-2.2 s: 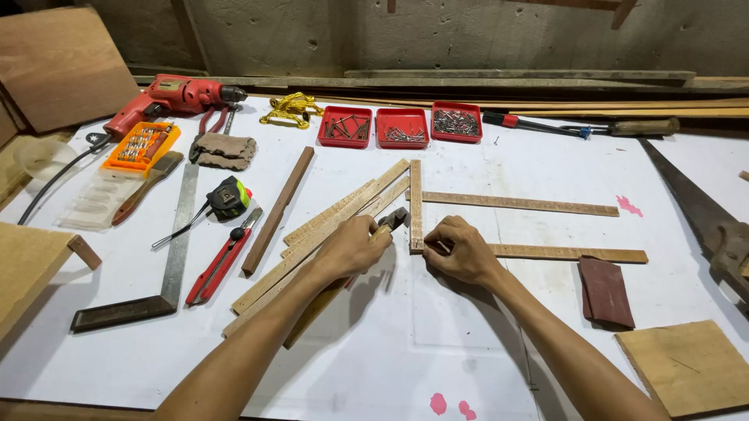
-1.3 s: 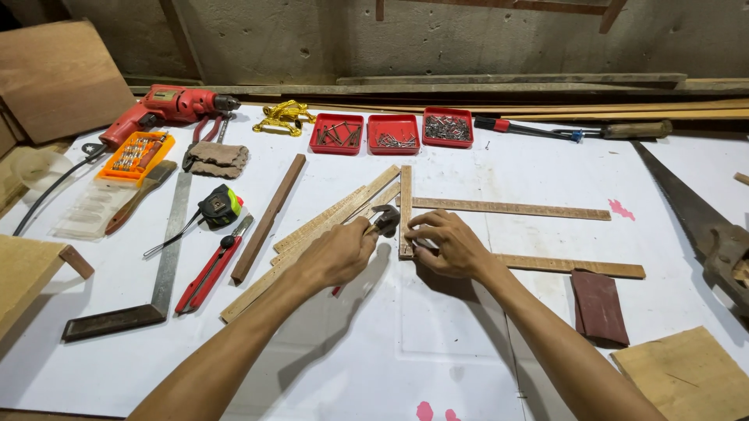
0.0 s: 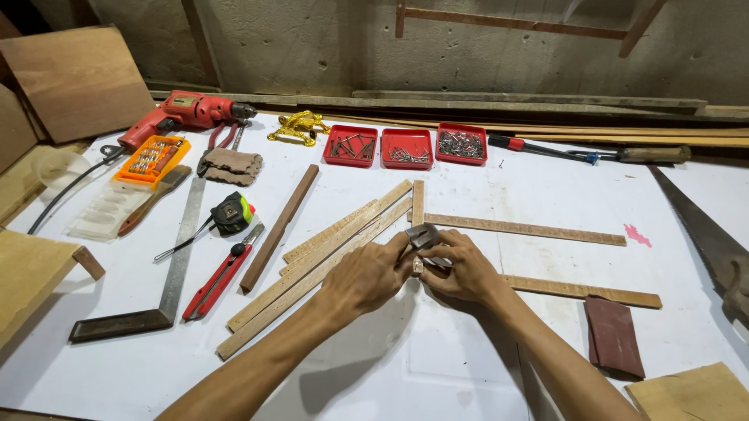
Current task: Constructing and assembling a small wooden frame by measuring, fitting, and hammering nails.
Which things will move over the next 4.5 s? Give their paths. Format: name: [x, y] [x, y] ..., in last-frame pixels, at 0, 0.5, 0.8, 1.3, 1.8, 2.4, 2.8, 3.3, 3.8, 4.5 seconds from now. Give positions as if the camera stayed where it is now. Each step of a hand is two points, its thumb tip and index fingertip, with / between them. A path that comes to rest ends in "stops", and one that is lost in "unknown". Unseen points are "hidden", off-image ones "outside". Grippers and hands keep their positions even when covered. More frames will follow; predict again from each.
claw hammer with wooden handle: [372, 274] [368, 278] [365, 290] [348, 281] [325, 282] [250, 323] [247, 326] [234, 324] stops
left hand: [412, 258]/[401, 255] [405, 266]/[394, 260] [399, 279]/[395, 272] [378, 268]/[378, 272] [359, 270]/[353, 282] [288, 299]/[279, 287] [285, 306]/[273, 287] [363, 306]/[356, 272] [401, 260]/[396, 269] [413, 260]/[406, 262]
right hand: [424, 274]/[421, 259] [420, 274]/[420, 262] [422, 274]/[418, 263] [420, 276]/[418, 253] [409, 278]/[393, 241] [324, 305]/[302, 263] [315, 312]/[303, 267] [402, 291]/[393, 257] [432, 282]/[429, 260] [422, 277]/[426, 261]

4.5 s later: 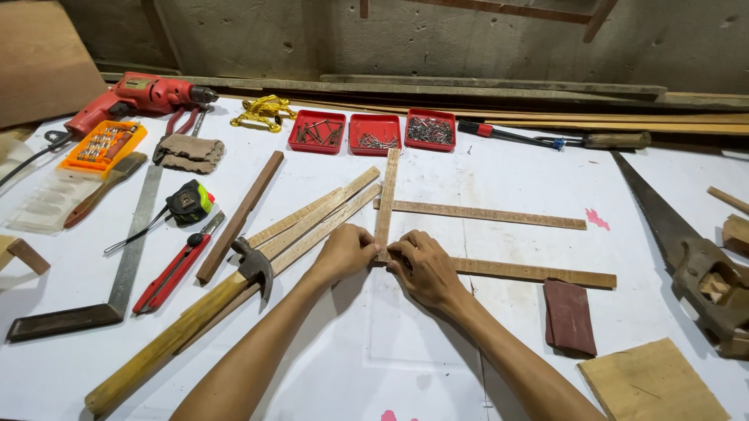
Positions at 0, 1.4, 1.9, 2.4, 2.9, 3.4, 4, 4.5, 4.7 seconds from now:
short wooden strip: [386, 207] [379, 229] [383, 232] [385, 241] [387, 241] [387, 242] [389, 244] [387, 229] [387, 229]
long wooden strip: [482, 214] [482, 214] [494, 214] [493, 198] [496, 206] [496, 205] [497, 206] [493, 201] [493, 201]
left hand: [380, 250]/[373, 252] [376, 243]/[361, 238] [392, 221]/[376, 216] [395, 228]/[383, 195] [401, 210]/[385, 199] [399, 209]/[395, 195] [396, 211]/[393, 195] [377, 211]/[366, 213] [371, 212]/[357, 212]
right hand: [388, 266]/[392, 251] [402, 237]/[405, 227] [412, 201]/[409, 192] [417, 195]/[413, 188] [418, 194]/[413, 187] [418, 195]/[413, 186] [412, 201]/[404, 190] [419, 225]/[416, 212] [423, 211]/[424, 198]

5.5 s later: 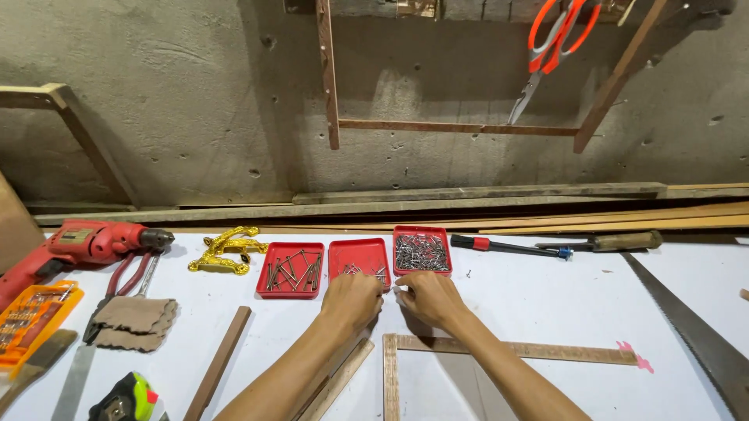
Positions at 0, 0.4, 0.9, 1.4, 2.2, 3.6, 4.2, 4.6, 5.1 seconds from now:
short wooden strip: [391, 386] [391, 386] [391, 386] [391, 386] [391, 386] [397, 403] [401, 407] [402, 412] [396, 419]
long wooden strip: [515, 350] [515, 350] [515, 350] [515, 350] [515, 350] [515, 350] [515, 350] [526, 344] [529, 354]
small metal nail: hidden [387, 290] [402, 329] outside [379, 407] hidden hidden hidden hidden
left hand: [379, 299]/[373, 299] [380, 303]/[375, 301] [399, 342]/[396, 334] outside [368, 416]/[370, 404] outside outside [416, 403]/[391, 383] [405, 377]/[389, 366]
right hand: [398, 293]/[399, 289] [396, 292]/[396, 290] [411, 331]/[419, 329] outside [384, 413]/[382, 399] outside outside [439, 358]/[439, 357] [426, 354]/[428, 353]

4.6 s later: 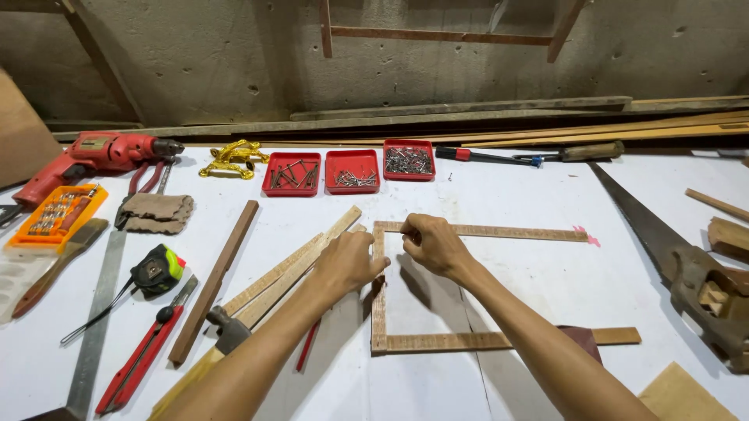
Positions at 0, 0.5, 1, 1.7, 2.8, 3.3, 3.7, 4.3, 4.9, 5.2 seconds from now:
claw hammer with wooden handle: [187, 380] [187, 380] [187, 380] [187, 380] [187, 380] [187, 380] [187, 380] [187, 380] [152, 418] [156, 405]
left hand: [388, 265]/[368, 254] [380, 254]/[368, 249] [384, 257]/[367, 254] [393, 265]/[375, 237] [379, 231]/[371, 240] [381, 234]/[372, 240] [351, 221]/[340, 214] [165, 316]/[153, 304] outside/[149, 410] outside/[151, 397]
right hand: [408, 239]/[409, 239] [398, 238]/[400, 237] [400, 245]/[400, 243] [383, 232]/[380, 230] [375, 251]/[380, 237] [374, 252]/[380, 237] [363, 242]/[358, 217] [200, 333]/[181, 304] [222, 369]/[193, 360] [209, 368]/[196, 352]

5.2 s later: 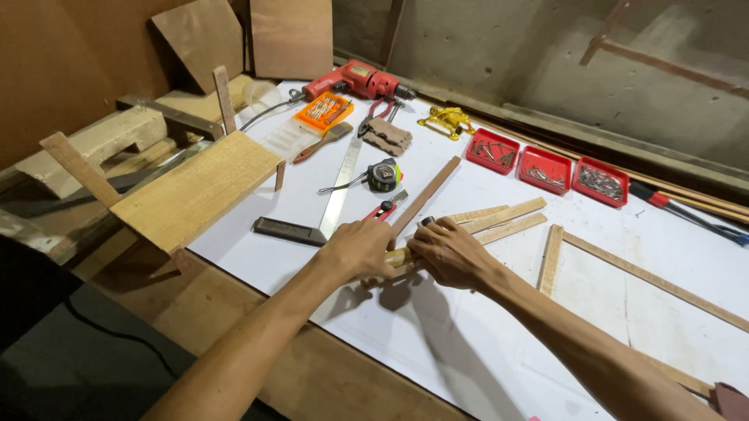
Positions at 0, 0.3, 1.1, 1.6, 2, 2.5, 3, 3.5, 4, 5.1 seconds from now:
claw hammer with wooden handle: [384, 262] [416, 254] [494, 227] [510, 216] [506, 227] [504, 229] [513, 224] [479, 230] [465, 228] [464, 225]
long wooden strip: [658, 281] [658, 281] [674, 295] [669, 293] [666, 293] [671, 292] [673, 293] [670, 294] [673, 291] [675, 288]
left hand: [387, 276]/[382, 255] [451, 265]/[449, 254] [540, 233]/[530, 227] [562, 216]/[586, 197] [552, 225]/[571, 210] [547, 228]/[571, 213] [558, 224]/[576, 201] [523, 238]/[513, 228] [558, 242]/[551, 221] [561, 230]/[560, 230]
right hand: [416, 260]/[410, 245] [469, 267]/[467, 262] [569, 251]/[580, 231] [557, 249]/[571, 236] [557, 251]/[570, 241] [556, 250]/[570, 241] [558, 250]/[569, 236] [554, 250]/[569, 237] [575, 244]/[575, 236] [577, 243]/[577, 234]

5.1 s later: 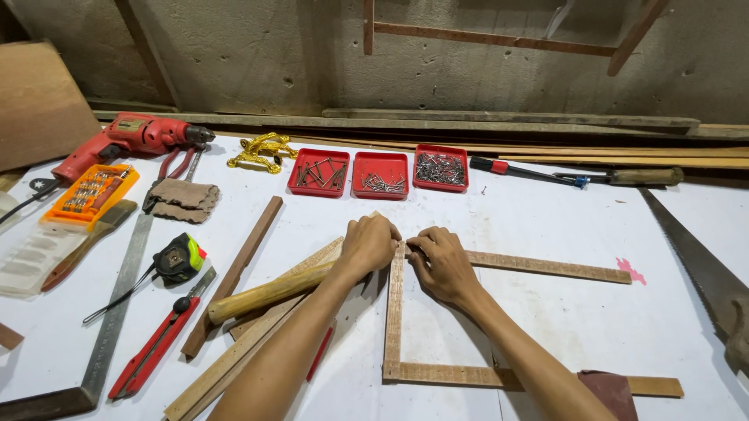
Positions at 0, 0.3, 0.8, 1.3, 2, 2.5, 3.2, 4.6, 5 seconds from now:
claw hammer with wooden handle: [287, 287] [287, 287] [275, 285] [291, 271] [288, 313] [296, 339] [302, 334] stops
long wooden strip: [517, 264] [516, 263] [505, 247] stops
short wooden strip: [275, 301] [275, 301] [275, 301] [275, 301] [275, 301] [275, 301] [295, 271] [479, 316] [546, 319]
left hand: [396, 244]/[397, 244] [395, 249]/[395, 246] [326, 283]/[321, 280] [259, 313]/[256, 285] [261, 349]/[256, 326] [257, 350]/[251, 334] [256, 291]/[247, 284] [479, 377]/[464, 378] [570, 374]/[555, 363]
right hand: [412, 256]/[410, 245] [413, 262]/[411, 246] [367, 279]/[363, 260] [310, 286]/[291, 257] [330, 299]/[289, 293] [308, 323]/[293, 302] [275, 271]/[272, 267] [505, 363]/[481, 321] [578, 387]/[565, 333]

